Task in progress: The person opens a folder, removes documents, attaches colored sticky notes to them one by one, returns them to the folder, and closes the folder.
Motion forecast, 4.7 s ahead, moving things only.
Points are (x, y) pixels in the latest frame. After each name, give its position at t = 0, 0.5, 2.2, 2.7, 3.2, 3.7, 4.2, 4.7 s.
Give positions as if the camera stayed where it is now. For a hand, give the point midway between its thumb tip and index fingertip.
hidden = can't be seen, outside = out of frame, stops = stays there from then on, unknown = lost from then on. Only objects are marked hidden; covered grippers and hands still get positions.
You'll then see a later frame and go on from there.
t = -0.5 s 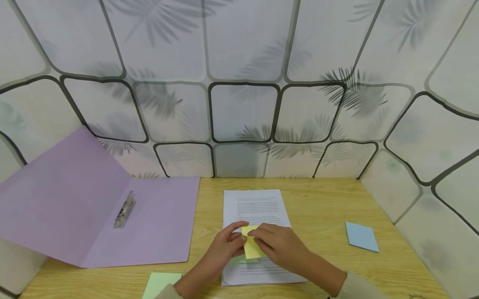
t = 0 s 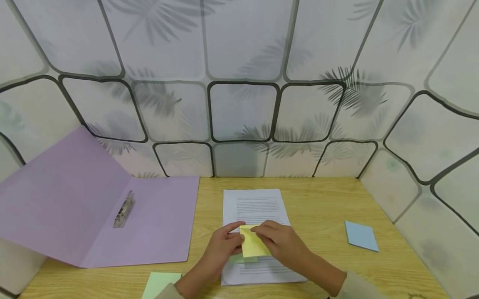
yellow sticky note pad: (254, 243) (252, 243) (141, 278) (117, 286) (119, 282) stops
single yellow sticky note: (254, 238) (255, 235) (281, 218) (280, 223) (279, 223) (270, 226) (266, 224) (272, 226)
left hand: (244, 228) (242, 227) (138, 261) (107, 278) unknown
right hand: (254, 231) (257, 229) (287, 215) (285, 218) (283, 219) (274, 222) (270, 235) (270, 242)

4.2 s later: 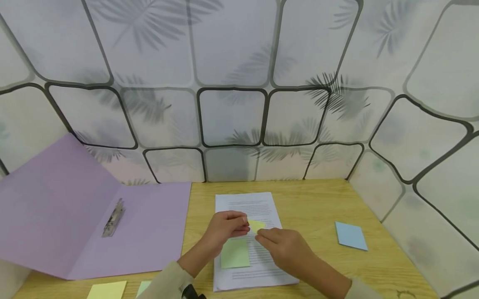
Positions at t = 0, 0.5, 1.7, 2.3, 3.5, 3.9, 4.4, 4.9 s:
left hand: (247, 216) (249, 218) (251, 212) (249, 216) (248, 217) (248, 215) (259, 232) (269, 274)
right hand: (260, 238) (261, 244) (269, 212) (268, 216) (266, 215) (266, 214) (273, 212) (273, 214)

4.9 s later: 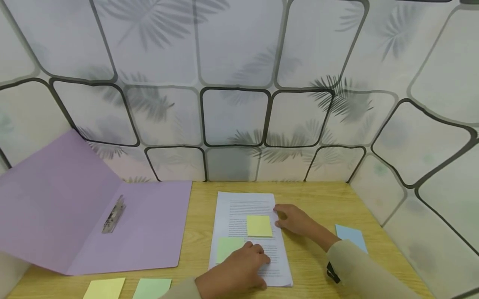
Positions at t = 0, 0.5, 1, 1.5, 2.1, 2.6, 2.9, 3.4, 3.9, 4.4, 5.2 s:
stapled white printed document: (249, 238) (249, 237) (250, 238) (250, 238) (252, 242) (252, 243) (252, 243) (252, 243) (252, 244) (255, 243) (253, 249)
left hand: (269, 276) (264, 252) (245, 229) (211, 211) (140, 212) (123, 219) (120, 221) (164, 219) (220, 242) (225, 253) (224, 253)
right hand: (274, 215) (277, 213) (281, 219) (273, 232) (277, 235) (277, 236) unknown

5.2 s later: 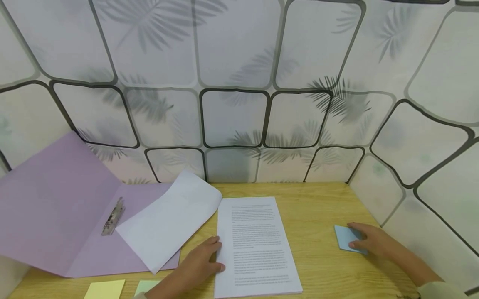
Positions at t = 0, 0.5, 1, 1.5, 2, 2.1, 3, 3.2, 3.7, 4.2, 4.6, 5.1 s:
blue sticky note pad: (349, 238) (349, 242) (321, 235) (271, 236) (250, 238) (250, 238) (247, 237) (245, 236) (244, 237) (244, 243) stops
left hand: (224, 254) (225, 256) (227, 251) (238, 233) (238, 226) (238, 226) (239, 225) (236, 224) (235, 226) (237, 230) (239, 232) (236, 231)
right hand: (347, 234) (346, 231) (323, 222) (278, 228) (260, 233) (259, 232) (245, 245) (244, 246) (244, 246) (249, 237) stops

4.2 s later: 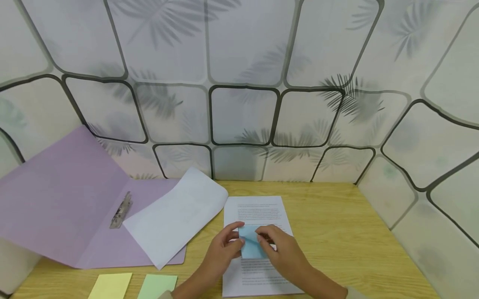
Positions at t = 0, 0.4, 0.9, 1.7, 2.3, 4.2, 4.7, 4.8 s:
blue sticky note pad: (251, 242) (252, 248) (250, 245) (243, 241) (229, 242) (68, 291) (58, 287) (58, 287)
single blue sticky note: (251, 235) (252, 240) (255, 238) (257, 233) (271, 228) (279, 230) (263, 240) (260, 243)
left hand: (244, 229) (246, 231) (242, 229) (232, 230) (217, 231) (93, 261) (223, 243) (234, 240)
right hand: (256, 236) (252, 237) (254, 237) (263, 232) (279, 226) (287, 229) (271, 239) (267, 242)

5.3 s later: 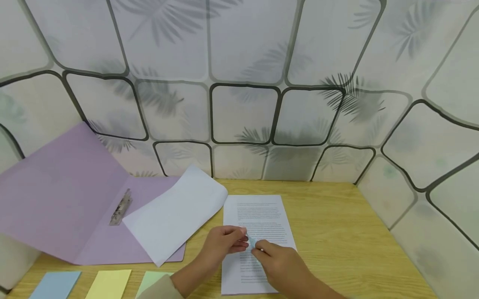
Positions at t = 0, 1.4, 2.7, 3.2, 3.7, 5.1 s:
single blue sticky note: (252, 243) (261, 250) (261, 254) stops
left hand: (246, 230) (248, 234) (250, 239) (248, 237) (231, 228) (135, 215)
right hand: (256, 252) (268, 233) (264, 238) (271, 237) (282, 226) (288, 231)

